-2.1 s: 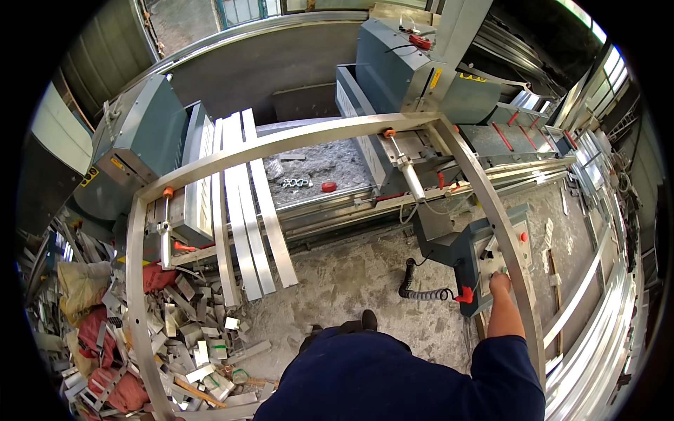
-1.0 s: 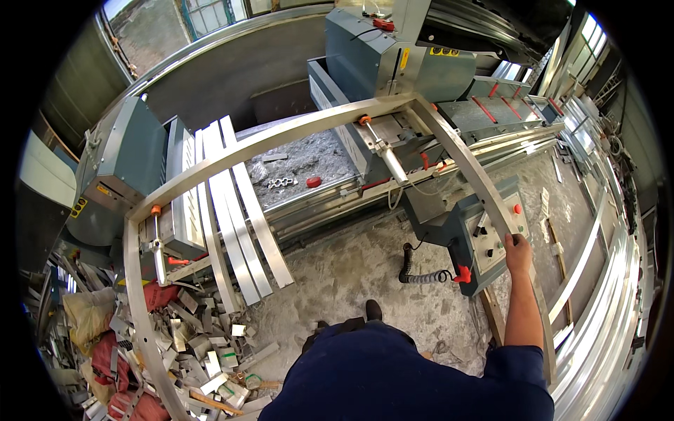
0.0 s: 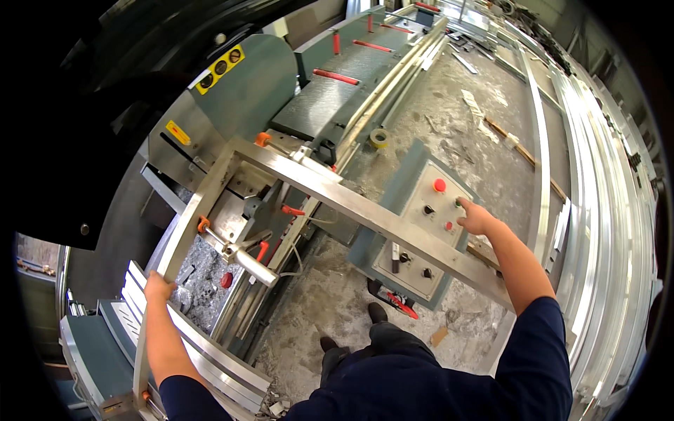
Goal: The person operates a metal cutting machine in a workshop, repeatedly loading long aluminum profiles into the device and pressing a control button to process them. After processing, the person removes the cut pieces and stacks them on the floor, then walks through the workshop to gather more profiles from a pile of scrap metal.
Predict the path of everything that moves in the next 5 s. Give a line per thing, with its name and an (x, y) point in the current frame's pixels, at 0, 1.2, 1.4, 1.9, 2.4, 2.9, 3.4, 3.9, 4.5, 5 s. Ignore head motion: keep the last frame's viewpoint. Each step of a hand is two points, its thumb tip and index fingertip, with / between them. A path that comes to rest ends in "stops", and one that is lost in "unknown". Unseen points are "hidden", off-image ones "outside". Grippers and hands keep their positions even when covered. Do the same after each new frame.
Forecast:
straight aluminum tube: (168, 263) (170, 293) (170, 293) (171, 297) (171, 298) (171, 292) stops
left hand: (176, 286)/(158, 275) (180, 277)/(166, 264) stops
right hand: (461, 223)/(460, 201) (472, 206)/(466, 195) (473, 206)/(467, 194) (473, 211)/(464, 197) (469, 213)/(462, 197) (469, 209)/(462, 199) (469, 212)/(462, 199) (468, 211)/(463, 199) stops

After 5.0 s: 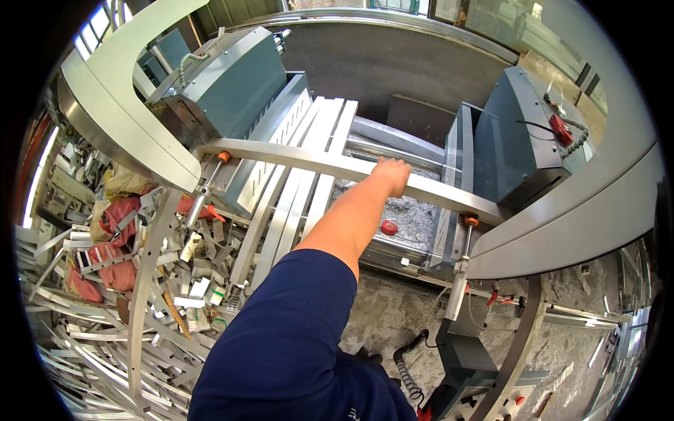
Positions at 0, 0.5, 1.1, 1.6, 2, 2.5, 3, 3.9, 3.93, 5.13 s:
straight aluminum tube: (360, 169) (360, 170) (335, 169) (361, 159) (355, 164) (345, 162) (357, 166) stops
aluminum tube with holes and corner stubs: (508, 377) (508, 377) (508, 377) (508, 377) (508, 377) (508, 377) outside hidden hidden hidden
right hand: (498, 418)/(506, 414) (499, 418)/(500, 417) (491, 420)/(501, 420) (492, 415)/(505, 417) (496, 416)/(504, 416) (494, 413)/(505, 413) (495, 417)/(506, 412) (499, 410)/(505, 412) (497, 410)/(503, 412) outside

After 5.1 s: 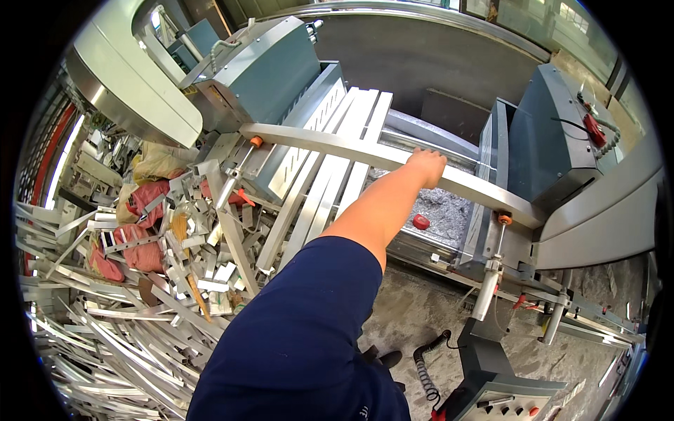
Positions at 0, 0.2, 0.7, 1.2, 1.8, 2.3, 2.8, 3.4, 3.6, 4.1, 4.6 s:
straight aluminum tube: (392, 158) (395, 157) (382, 156) (373, 153) (373, 153) (373, 153) (373, 153) (373, 153) (373, 153) (364, 153) (342, 128)
aluminum tube with holes and corner stubs: hidden hidden hidden outside (471, 400) (404, 300) (327, 293) (366, 240) (393, 217) (414, 214) (425, 211)
left hand: (432, 181)/(439, 164) (434, 178)/(441, 164) (437, 188)/(448, 158) (338, 359)/(352, 331) (294, 381)/(305, 343) (247, 353)/(252, 329) (237, 357)/(239, 340) (299, 324)/(294, 309) (356, 261)/(349, 243) (331, 314)/(319, 297) (300, 343)/(292, 335)
right hand: outside outside outside outside outside (273, 342)/(329, 302) (288, 296)/(294, 298) (377, 209)/(386, 214) (397, 216)/(401, 221) (378, 181)/(381, 156) (399, 165)/(405, 145)

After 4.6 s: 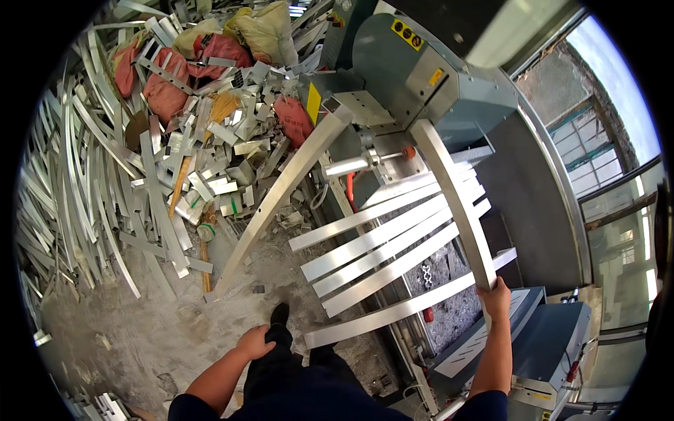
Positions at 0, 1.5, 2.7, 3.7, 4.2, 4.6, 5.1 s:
straight aluminum tube: (469, 221) (373, 295) (337, 311) (421, 218) stops
left hand: (274, 343)/(268, 326) (263, 325)/(267, 276) (192, 297)/(205, 292) (389, 228)/(393, 270) unknown
right hand: (479, 293)/(492, 283) (458, 341)/(445, 341) (348, 309)/(376, 304) (398, 355)/(396, 357) (406, 348)/(401, 350) (430, 306)/(431, 309) (430, 286)/(434, 290)

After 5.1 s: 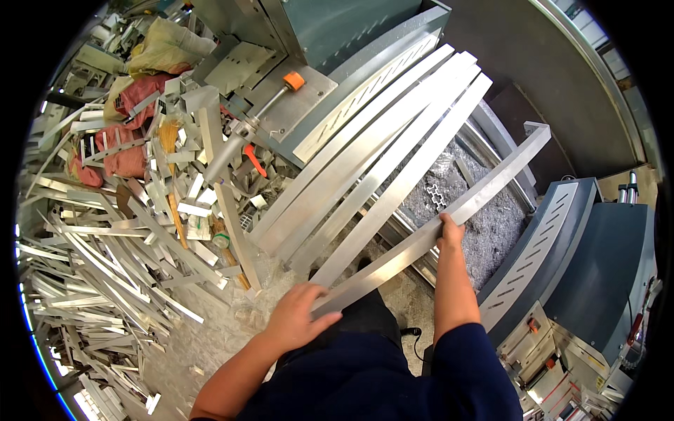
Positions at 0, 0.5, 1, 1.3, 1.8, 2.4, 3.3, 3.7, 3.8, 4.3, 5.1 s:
aluminum tube with holes and corner stubs: (434, 229) (421, 210) (379, 277) (432, 209) (435, 166) (461, 176) (496, 185) (479, 179) (483, 189) (465, 187) (466, 188)
left hand: (336, 315)/(324, 290) (263, 308)/(257, 269) (157, 219)/(150, 190) (268, 152)/(299, 113) (388, 148)/(406, 112) (391, 141)/(413, 108) (430, 210)/(461, 165) (435, 211)/(460, 174) (443, 209)/(466, 178) (448, 189)/(466, 178) (437, 184)/(457, 173)
right hand: (440, 211)/(450, 212) (423, 224)/(396, 213) (348, 329)/(347, 292) (505, 299)/(496, 277) (522, 262)/(513, 242) (447, 321)/(437, 310) outside outside outside outside outside

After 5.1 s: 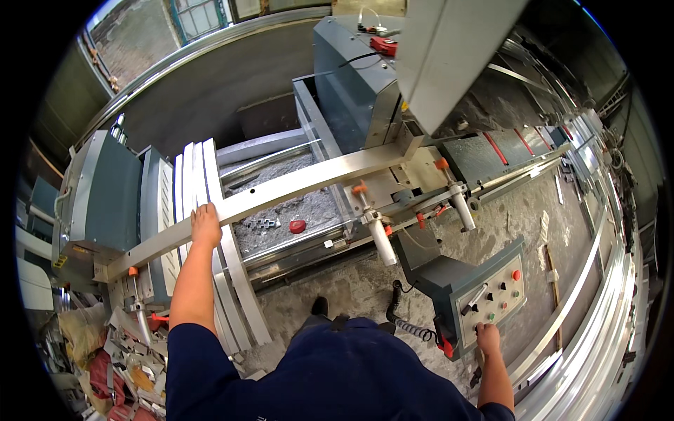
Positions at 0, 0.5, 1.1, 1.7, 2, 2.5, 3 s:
aluminum tube with holes and corner stubs: (251, 200) (269, 185) (252, 196) (235, 207) (237, 206) (235, 209) hidden
left hand: (212, 225)/(211, 209) (233, 232)/(212, 202) (240, 238)/(211, 204) (243, 235)/(218, 205) (238, 232)/(219, 204) (235, 232)/(219, 204) unknown
right hand: (479, 325)/(480, 332) (500, 309)/(513, 305) (505, 301)/(513, 291) (515, 300)/(512, 292) stops

